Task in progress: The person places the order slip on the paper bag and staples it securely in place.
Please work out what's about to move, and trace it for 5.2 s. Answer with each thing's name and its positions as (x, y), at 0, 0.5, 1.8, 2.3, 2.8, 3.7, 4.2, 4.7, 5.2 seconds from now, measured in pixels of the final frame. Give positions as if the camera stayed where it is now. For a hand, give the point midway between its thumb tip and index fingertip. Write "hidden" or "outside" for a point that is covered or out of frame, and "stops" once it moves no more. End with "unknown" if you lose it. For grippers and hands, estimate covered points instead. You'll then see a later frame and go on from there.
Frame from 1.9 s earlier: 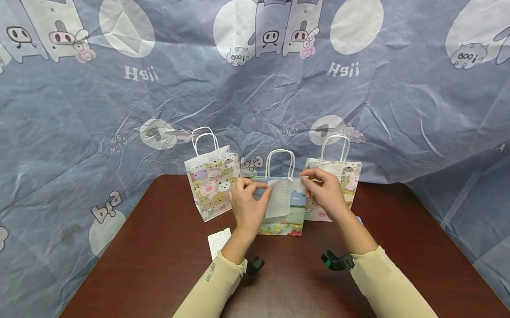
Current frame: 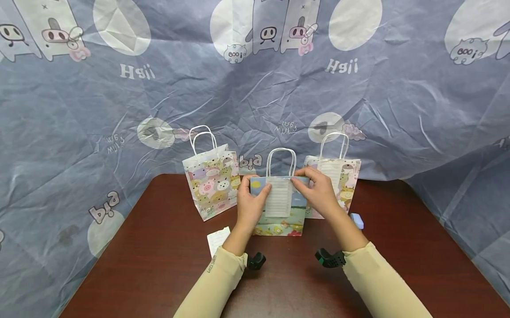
right hand: (298, 179) (297, 179) (332, 172) (365, 182) (369, 195) (362, 216) (360, 218) (361, 218) (367, 215)

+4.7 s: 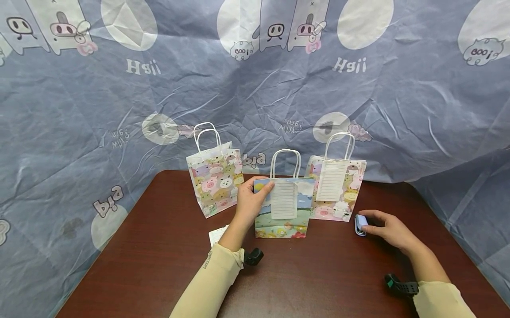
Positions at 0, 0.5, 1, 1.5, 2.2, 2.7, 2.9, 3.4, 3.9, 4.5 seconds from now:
small light blue stapler: (362, 224) (366, 219) (365, 210) (358, 205) (341, 202) (330, 196) (326, 194) (318, 186) (304, 180) (289, 175)
right hand: (365, 220) (372, 217) (372, 208) (365, 202) (349, 201) (337, 195) (331, 195) (322, 188) (309, 182) (293, 178)

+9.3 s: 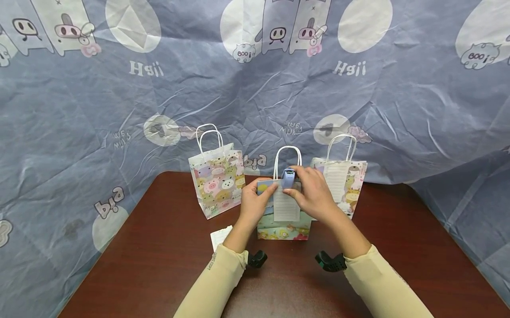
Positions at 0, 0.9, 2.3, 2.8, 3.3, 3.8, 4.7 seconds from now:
blue landscape-print paper bag: (284, 210) (281, 207) (277, 196) (282, 192) stops
white lined order slip: (286, 202) (282, 198) (278, 188) (283, 185) stops
small light blue stapler: (288, 179) (294, 180) (347, 224) (355, 234) (358, 238) stops
left hand: (281, 183) (277, 180) (273, 170) (278, 167) (278, 166) (277, 165) (253, 170)
right hand: (292, 181) (294, 183) (350, 221) (358, 229) (360, 231) (362, 229) (366, 216)

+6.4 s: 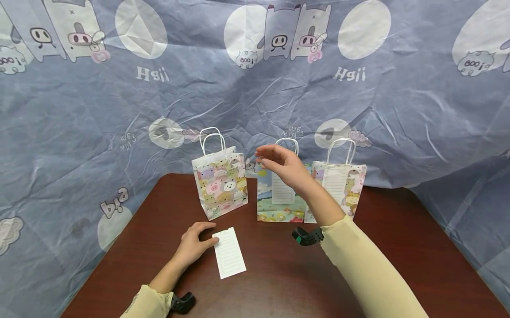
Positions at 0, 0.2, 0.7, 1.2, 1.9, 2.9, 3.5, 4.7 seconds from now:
pastel animal-print paper bag: (221, 183) (221, 183) (221, 183) (221, 183) (217, 185) (209, 187) (211, 190) (248, 210)
white lined order slip with torn top: (229, 253) (229, 253) (229, 253) (228, 248) (228, 245) (223, 245) (231, 244) (256, 223)
left hand: (223, 232) (223, 234) (222, 236) (223, 237) (222, 239) (219, 242) (225, 239) (256, 211)
right hand: (265, 156) (253, 151) (240, 146) (234, 145) (232, 154) (219, 159) (226, 157) (272, 177)

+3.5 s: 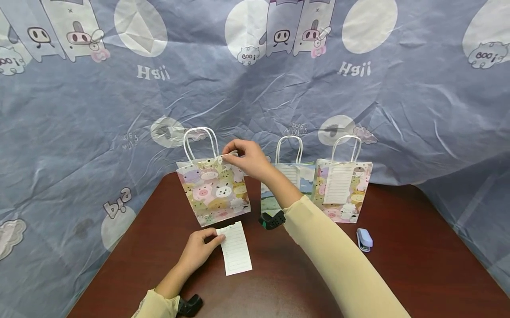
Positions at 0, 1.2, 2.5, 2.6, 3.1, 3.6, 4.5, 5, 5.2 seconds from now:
pastel animal-print paper bag: (214, 190) (252, 210) (299, 217) (299, 217) (295, 218) (296, 218) (293, 220) stops
white lined order slip with torn top: (235, 248) (264, 226) (294, 210) stops
left hand: (229, 239) (260, 211) (293, 196) (293, 196) (292, 195) (287, 189) (291, 193) stops
right hand: (229, 156) (276, 177) (322, 186) (322, 187) (317, 190) (315, 192) (311, 193) (312, 192) (318, 188)

